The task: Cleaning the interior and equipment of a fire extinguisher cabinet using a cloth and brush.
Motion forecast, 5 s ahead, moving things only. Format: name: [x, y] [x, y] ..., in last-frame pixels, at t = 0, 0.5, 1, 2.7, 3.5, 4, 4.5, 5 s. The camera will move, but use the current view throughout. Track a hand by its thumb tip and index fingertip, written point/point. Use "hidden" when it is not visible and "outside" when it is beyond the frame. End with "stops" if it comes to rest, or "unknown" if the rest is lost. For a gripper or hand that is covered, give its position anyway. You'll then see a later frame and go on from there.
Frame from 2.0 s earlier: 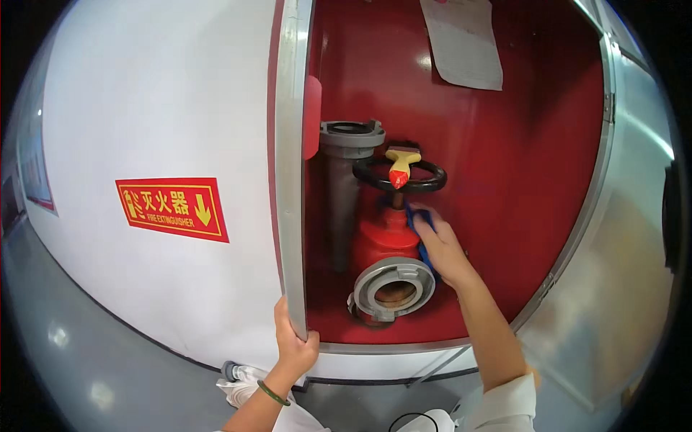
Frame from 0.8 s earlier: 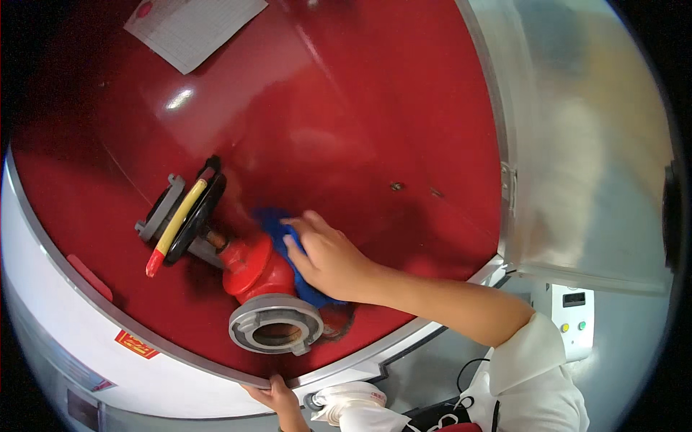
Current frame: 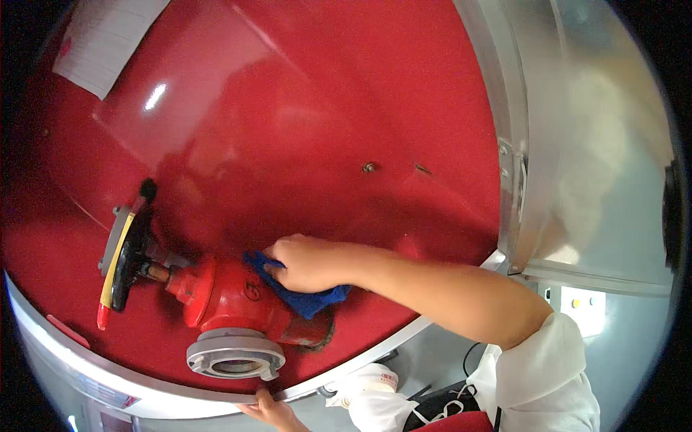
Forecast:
blue cleaning cloth: [299, 292] [282, 241] [285, 223] [334, 251] [337, 265] [328, 245] [291, 213] [265, 263]
left hand: [262, 388]/[226, 378] [264, 391]/[226, 378] [268, 388]/[232, 378] [359, 410]/[346, 408] [319, 277]/[316, 250] [307, 269]/[268, 236] [290, 424]/outside [266, 374]/[237, 365]
right hand: [273, 266]/[278, 262] [272, 227]/[269, 207] [289, 224]/[275, 201] [331, 237]/[325, 237] [320, 132]/[306, 135] [333, 238]/[293, 214] [285, 208]/[283, 178] [288, 272]/[246, 260]

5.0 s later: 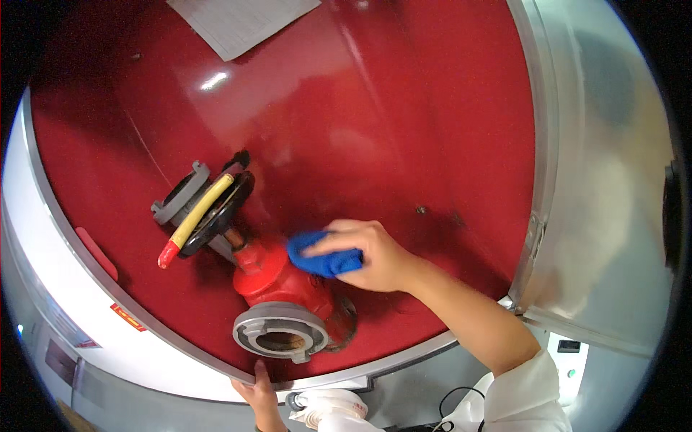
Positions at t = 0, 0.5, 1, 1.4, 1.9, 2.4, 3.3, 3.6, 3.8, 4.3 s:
blue cleaning cloth: [322, 255] [311, 235] [333, 269] [320, 281] [317, 242] [356, 297] [307, 295] [308, 253] [311, 264] [300, 282]
left hand: [262, 363]/[233, 347] [281, 374]/[257, 357] [284, 376]/[259, 354] [286, 376]/[259, 351] [280, 377]/[254, 353] [273, 380]/[238, 357] [263, 382]/[227, 357] stops
right hand: [339, 269]/[307, 246] [328, 237]/[290, 234] [365, 283]/[310, 267] [352, 287]/[300, 273] [334, 249]/[296, 236] [375, 312]/[340, 280] [322, 314]/[310, 276] [323, 269]/[299, 241] [333, 282]/[304, 249] [317, 321]/[287, 308]

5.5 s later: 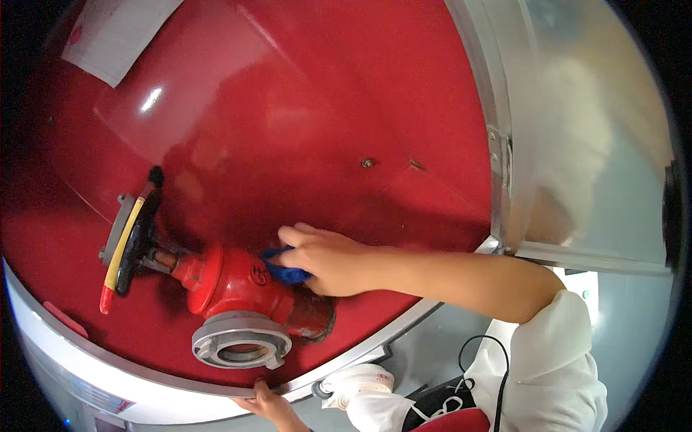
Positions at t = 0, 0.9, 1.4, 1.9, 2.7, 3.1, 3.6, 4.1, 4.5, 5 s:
blue cleaning cloth: [284, 269] [297, 283] [292, 235] [304, 285] [308, 280] [322, 282] [253, 234] [189, 347] [187, 349] [183, 352]
left hand: [259, 384]/[219, 376] [263, 384]/[226, 371] [257, 386]/[220, 377] [257, 384]/[217, 374] [261, 384]/[223, 374] [267, 383]/[230, 372] [283, 375]/[248, 359] [282, 375]/[240, 357] [277, 370]/[226, 357] [269, 380]/[217, 377]
right hand: [310, 276]/[274, 260] [331, 316]/[321, 306] [297, 243]/[279, 232] [301, 279]/[289, 282] [309, 275]/[301, 274] [326, 278]/[323, 273] [274, 248]/[236, 230] [212, 354]/[170, 340] [215, 275]/[217, 259] [226, 367]/[157, 342]

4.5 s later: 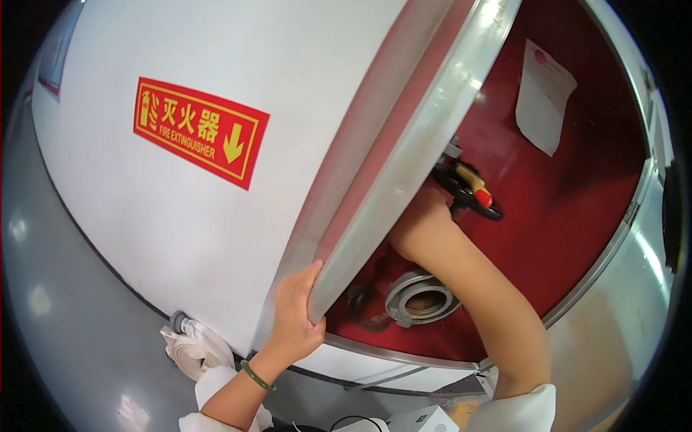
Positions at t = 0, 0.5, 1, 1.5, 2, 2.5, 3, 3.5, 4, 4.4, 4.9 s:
blue cleaning cloth: [463, 272] [497, 282] [399, 356] [380, 302] [430, 226] [403, 229] [380, 251] [369, 271] [390, 244] [381, 280] [389, 266]
left hand: [317, 313]/[319, 265] [318, 316]/[313, 272] [399, 371]/[381, 334] [371, 320]/[371, 283] [402, 248]/[422, 212] [376, 261]/[407, 215] [356, 281]/[365, 243] [351, 294]/[360, 260] [376, 264]/[375, 227] [378, 309]/[383, 279] [381, 297]/[376, 262]
right hand: [392, 225]/[392, 218] [487, 304]/[498, 264] [407, 367]/[405, 339] [458, 332]/[467, 309] [444, 326]/[446, 313] [437, 329]/[436, 315] [440, 329]/[437, 319] [438, 328]/[435, 318] [441, 326]/[437, 318] [441, 329]/[437, 323] [437, 330]/[432, 324]

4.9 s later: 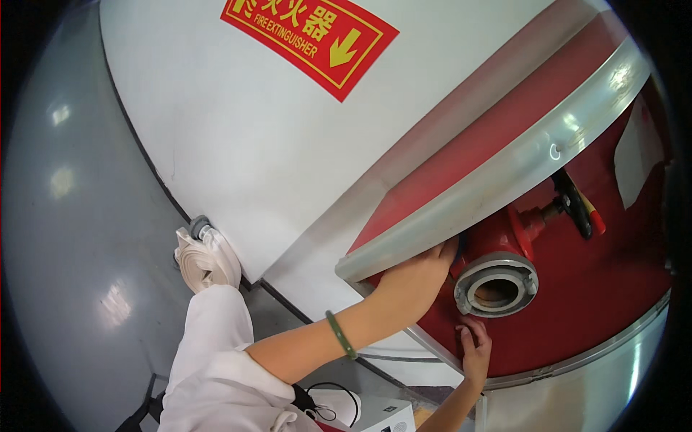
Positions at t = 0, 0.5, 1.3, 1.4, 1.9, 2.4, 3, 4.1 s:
blue cleaning cloth: [461, 244] [452, 281] [429, 353] [431, 359] [484, 354] [523, 248] [520, 231] [501, 265]
left hand: [438, 274]/[449, 234] [406, 282]/[419, 260] [395, 355]/[432, 335] [398, 358]/[430, 338] [433, 343]/[471, 295] [465, 314]/[515, 253] [459, 307]/[514, 252] [458, 305]/[513, 249]
right hand: [464, 330]/[461, 322] [464, 331]/[463, 321] [448, 375]/[482, 340] [441, 389]/[480, 342] [483, 363]/[491, 350] [515, 267]/[524, 243] [517, 240]/[522, 218] [492, 274]/[514, 251]

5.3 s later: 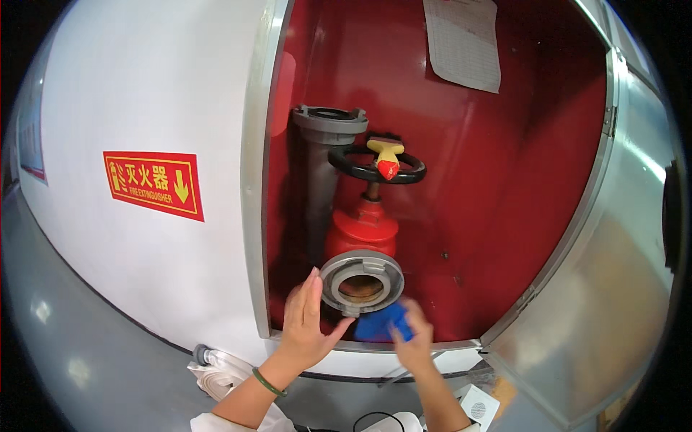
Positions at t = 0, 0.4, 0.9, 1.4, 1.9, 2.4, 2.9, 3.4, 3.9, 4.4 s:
blue cleaning cloth: [383, 323] [464, 277] [389, 317] [386, 247] [407, 251] [404, 255] [381, 236] [392, 270] [384, 279] [372, 287]
left hand: [346, 321]/[316, 279] [344, 324]/[310, 276] [326, 323]/[291, 275] [323, 321]/[283, 276] [319, 319]/[283, 275] unknown
right hand: [393, 324]/[389, 304] [453, 293]/[469, 263] [378, 333]/[392, 299] [380, 277]/[383, 241] [404, 277]/[407, 246] [403, 276]/[404, 243] [384, 259]/[381, 229] [394, 291]/[392, 259] [389, 298]/[382, 267] [379, 307]/[375, 271]

